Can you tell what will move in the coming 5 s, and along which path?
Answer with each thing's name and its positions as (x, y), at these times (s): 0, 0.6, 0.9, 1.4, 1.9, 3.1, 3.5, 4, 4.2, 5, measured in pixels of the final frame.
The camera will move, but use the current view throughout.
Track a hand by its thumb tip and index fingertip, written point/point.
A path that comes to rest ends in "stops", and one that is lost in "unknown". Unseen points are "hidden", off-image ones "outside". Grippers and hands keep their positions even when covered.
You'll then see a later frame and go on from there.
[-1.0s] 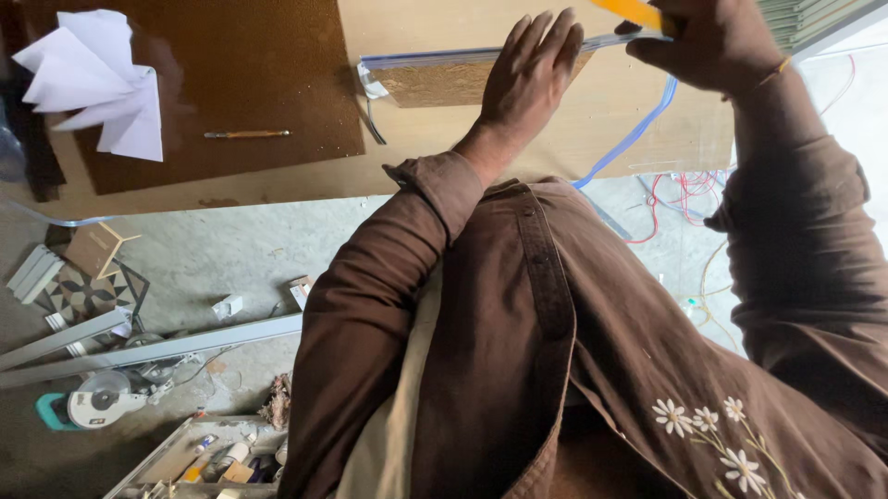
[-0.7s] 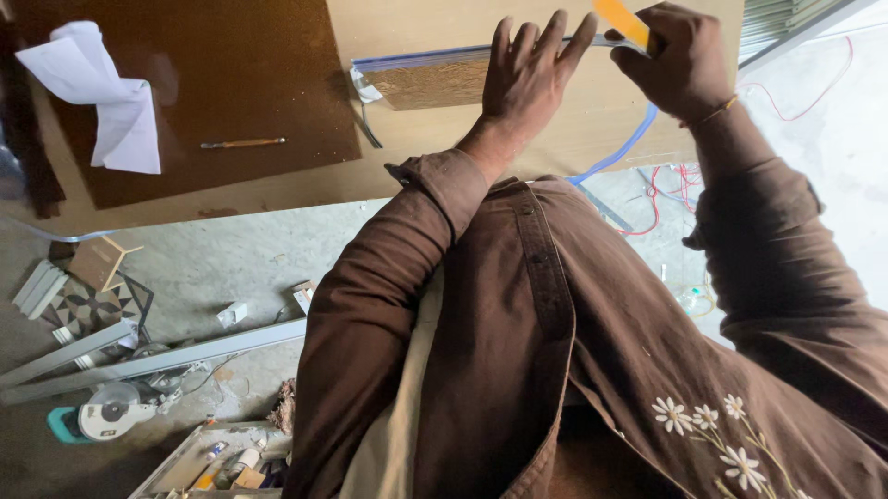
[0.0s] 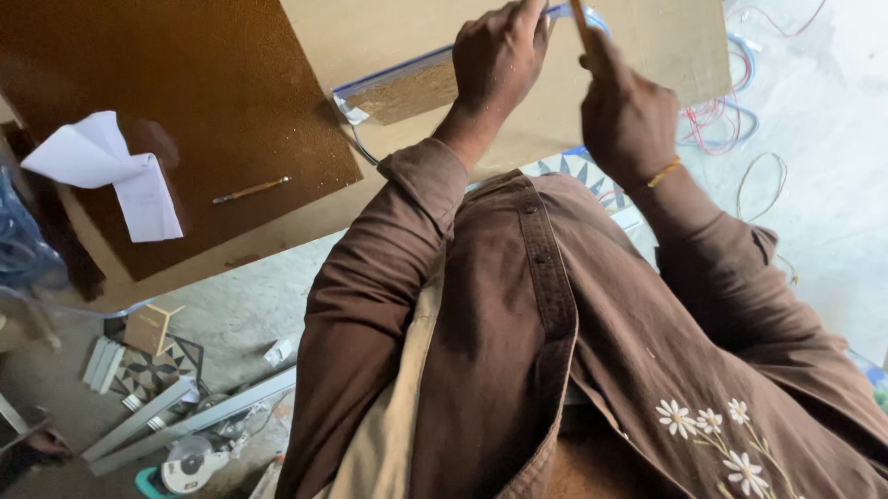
long blue edging strip: (594, 18) (599, 37) (597, 39) (595, 42) (593, 41) (592, 50) (585, 42) (579, 41) (586, 45) (566, 47)
yellow hand saw with dark handle: (584, 30) (563, 41) (563, 33) (610, 2) (605, 25) (565, 73) (568, 65) (623, 37) outside (520, 2)
left hand: (545, 20)/outside (548, 21)/(540, 15) (548, 26)/(543, 16) (552, 27)/(543, 21) (548, 24)/(542, 11) (551, 22)/(541, 22) (551, 21)/(539, 22) (551, 18)/outside (541, 26)/outside (531, 40)/(531, 20)
right hand: (601, 78)/(601, 19) (573, 103)/(568, 38) (570, 91)/(565, 31) (614, 44)/(599, 18) (596, 29)/(602, 25) (576, 105)/(567, 52) (575, 99)/(569, 47) (602, 47)/(596, 24) (583, 25)/(588, 7) (533, 71)/(558, 57)

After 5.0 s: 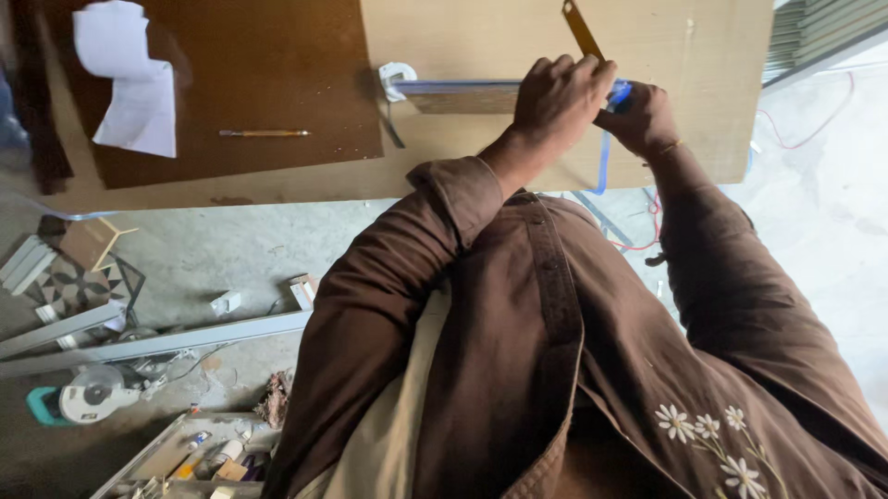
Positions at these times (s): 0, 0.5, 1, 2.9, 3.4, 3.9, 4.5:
small brown wood-grain panel: (493, 100) (524, 93) (483, 94) hidden (567, 72) (537, 64) (501, 54)
long blue edging strip: (617, 97) (580, 92) (532, 105) (685, 117) (687, 114) (679, 121) (649, 126)
yellow hand saw with dark handle: (587, 42) (567, 54) (536, 74) hidden hidden (711, 69) hidden
left hand: (592, 80)/(597, 62) (506, 67)/(496, 33) (472, 65)/(480, 19) unknown
right hand: (579, 108)/(605, 103) (569, 90)/(571, 85) (524, 100)/(516, 91) (693, 56)/(706, 59) (699, 62)/(703, 55) (676, 82)/(687, 61) (694, 111)/(695, 104)

